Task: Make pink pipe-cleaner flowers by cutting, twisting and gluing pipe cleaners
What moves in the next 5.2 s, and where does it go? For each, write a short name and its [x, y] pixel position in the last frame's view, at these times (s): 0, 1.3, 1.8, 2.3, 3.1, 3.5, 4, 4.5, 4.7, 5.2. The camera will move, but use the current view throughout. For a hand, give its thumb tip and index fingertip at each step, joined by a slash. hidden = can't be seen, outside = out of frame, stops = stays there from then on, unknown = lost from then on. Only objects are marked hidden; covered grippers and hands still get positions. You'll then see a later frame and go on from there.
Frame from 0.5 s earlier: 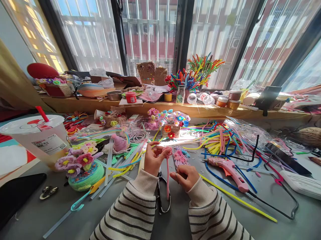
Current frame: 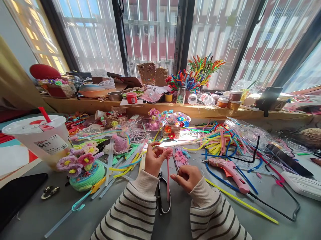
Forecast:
pink pipe cleaner with looped petals: [168, 169] [170, 168] [172, 167] [173, 169] [190, 149] [166, 153] [164, 154] [156, 153] stops
metal tweezers: [176, 165] [187, 147] [184, 148] [189, 147] [205, 154] [189, 149] [186, 150] [176, 158] [169, 161] [170, 161]
left hand: [170, 150]/[160, 145] [172, 153]/[164, 146] [173, 153]/[170, 150] [180, 157]/[179, 162] [152, 144]/[167, 143] [179, 156]/[179, 149] [174, 152]/[174, 153] [166, 149]/[164, 150] [167, 148]/[165, 150] [168, 150]/[166, 151]
right hand: [171, 175]/[183, 182] [180, 152]/[179, 156] [176, 155]/[177, 162] [182, 154]/[183, 163] [200, 146]/[196, 152] [181, 152]/[180, 161] [177, 155]/[177, 163] [172, 163]/[166, 171] [164, 170]/[162, 176] [164, 168]/[167, 176]

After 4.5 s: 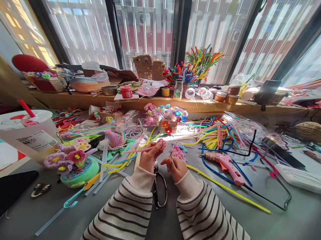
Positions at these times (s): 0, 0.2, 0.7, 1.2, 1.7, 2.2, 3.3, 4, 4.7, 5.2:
metal tweezers: [172, 153] [165, 156] [166, 155] [167, 155] [167, 154] [167, 155] [169, 156] stops
right hand: [167, 158]/[161, 166] [159, 165]/[157, 171] [160, 163]/[162, 171] [160, 163]/[164, 172] [159, 163]/[165, 171] [161, 163]/[165, 172] [163, 167]/[173, 171] [164, 166]/[174, 173] stops

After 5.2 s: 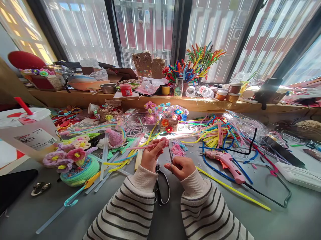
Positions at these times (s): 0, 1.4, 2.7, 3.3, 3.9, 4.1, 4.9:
pink pipe cleaner with looped petals: [153, 145] [154, 148] [154, 148] [154, 148] [154, 147] [161, 145] [156, 140]
metal tweezers: [171, 155] [170, 150] [171, 150] [172, 150] [172, 151] [187, 144] [179, 148]
left hand: [164, 142]/[164, 139] [165, 143]/[164, 143] [165, 143]/[166, 140] [165, 144]/[165, 141] [164, 143]/[165, 140] [170, 146]/[171, 144] [167, 144]/[167, 142]
right hand: [165, 164]/[176, 172] [166, 158]/[164, 167] [166, 160]/[165, 168] [166, 159]/[167, 171] [166, 159]/[171, 172] [179, 151]/[177, 162] [174, 154]/[171, 163]

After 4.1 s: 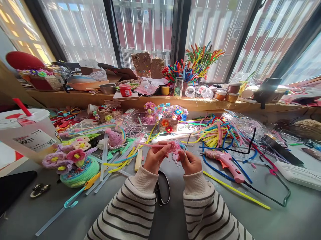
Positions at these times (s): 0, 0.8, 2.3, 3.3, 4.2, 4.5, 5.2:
pink pipe cleaner with looped petals: [161, 145] [156, 140] [155, 137] [155, 137] [157, 138] stops
metal tweezers: [187, 144] [180, 148] [167, 155] stops
left hand: [170, 147]/[171, 144] [167, 145]/[167, 142] [163, 143]/[163, 141] [163, 143]/[163, 141] [167, 145]/[166, 143] stops
right hand: [179, 152]/[177, 162] [174, 154]/[171, 163] [160, 165]/[170, 173] [162, 165]/[169, 176] [162, 164]/[170, 171] stops

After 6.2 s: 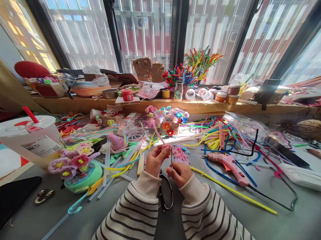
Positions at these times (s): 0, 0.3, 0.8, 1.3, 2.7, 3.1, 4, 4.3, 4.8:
pink pipe cleaner with looped petals: [161, 140] [162, 140] [158, 139] [165, 139] [163, 138] [168, 136] [168, 137] [167, 137] [169, 139]
right hand: [167, 167]/[170, 178] [167, 167]/[171, 179] [168, 167]/[177, 177] [167, 170]/[179, 176] [168, 169]/[177, 178] [167, 172]/[176, 177] [167, 171]/[177, 177] stops

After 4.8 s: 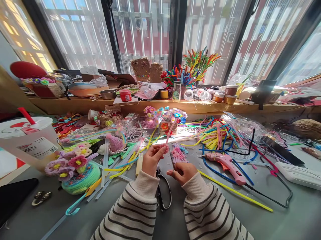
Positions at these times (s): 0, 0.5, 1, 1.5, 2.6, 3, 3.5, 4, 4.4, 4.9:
pink pipe cleaner with looped petals: [168, 139] [169, 138] [170, 138] [170, 139] [171, 139] [171, 138] [175, 141] stops

